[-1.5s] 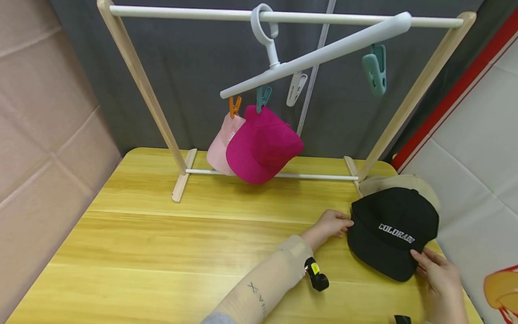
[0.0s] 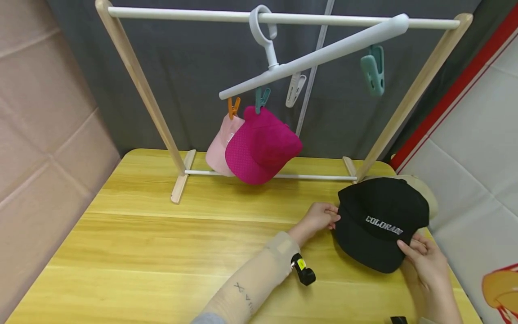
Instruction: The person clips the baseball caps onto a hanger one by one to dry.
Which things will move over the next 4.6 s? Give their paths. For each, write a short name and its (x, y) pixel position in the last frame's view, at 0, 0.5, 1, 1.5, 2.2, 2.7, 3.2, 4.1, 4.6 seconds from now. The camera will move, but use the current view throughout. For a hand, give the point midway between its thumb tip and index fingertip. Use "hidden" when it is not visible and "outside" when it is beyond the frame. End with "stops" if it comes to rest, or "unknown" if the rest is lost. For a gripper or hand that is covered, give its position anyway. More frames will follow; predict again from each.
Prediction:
black Colorado baseball cap: (382, 222) (375, 216) (363, 208) (355, 202) (350, 194) (347, 187) (340, 179) (333, 166) (330, 161)
left hand: (344, 218) (335, 213) (324, 206) (315, 201) (307, 195) (302, 190) (295, 184) (286, 173) (283, 169)
right hand: (406, 238) (406, 232) (391, 225) (383, 217) (379, 207) (376, 198) (369, 187) (365, 173) (361, 169)

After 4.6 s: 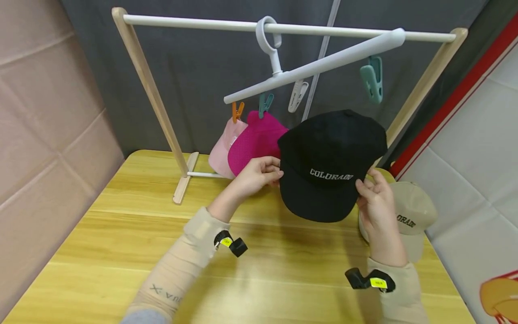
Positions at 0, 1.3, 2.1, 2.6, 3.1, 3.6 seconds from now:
black Colorado baseball cap: (330, 165) (320, 161) stops
left hand: (285, 172) (275, 164) (272, 137) (274, 116) (282, 102) (289, 93)
right hand: (360, 173) (348, 169) stops

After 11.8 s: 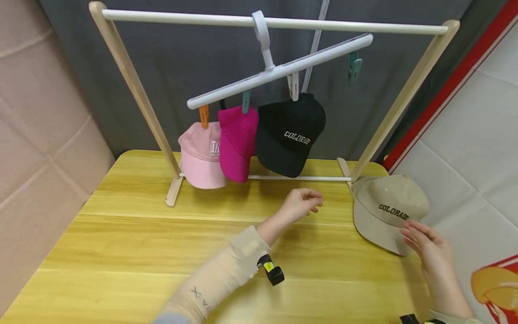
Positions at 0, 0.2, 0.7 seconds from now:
right hand: (413, 226) (416, 229) (424, 240)

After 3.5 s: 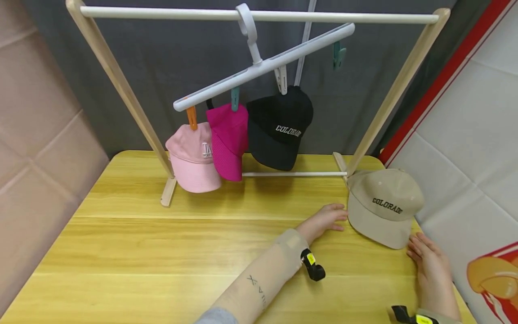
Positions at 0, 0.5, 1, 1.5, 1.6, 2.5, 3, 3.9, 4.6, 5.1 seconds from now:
beige Colorado baseball cap: (384, 206) (384, 206) (388, 200) (389, 201) (389, 201) (394, 199) (391, 197) (383, 183) (381, 169) (382, 161)
left hand: (350, 211) (348, 208) (352, 207) (354, 209) (354, 210) (354, 205) (353, 206) (347, 198) (342, 188) (339, 183)
right hand: (417, 235) (414, 230) (415, 228) (411, 226) (412, 226) (411, 226) (408, 223) (400, 208) (397, 194) (395, 186)

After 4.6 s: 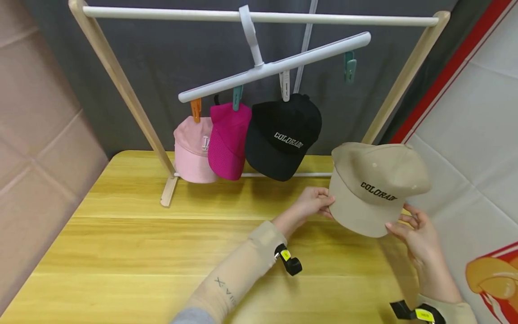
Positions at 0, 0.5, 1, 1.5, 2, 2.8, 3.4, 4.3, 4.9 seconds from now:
beige Colorado baseball cap: (376, 187) (376, 179) (372, 170) (374, 160) (375, 150) (374, 135) (372, 133) (373, 131) (373, 128)
left hand: (338, 201) (334, 196) (330, 190) (334, 183) (337, 174) (336, 159) (335, 157) (330, 152) (327, 137)
right hand: (397, 216) (396, 207) (394, 196) (399, 186) (402, 174) (401, 160) (398, 157) (399, 156) (400, 154)

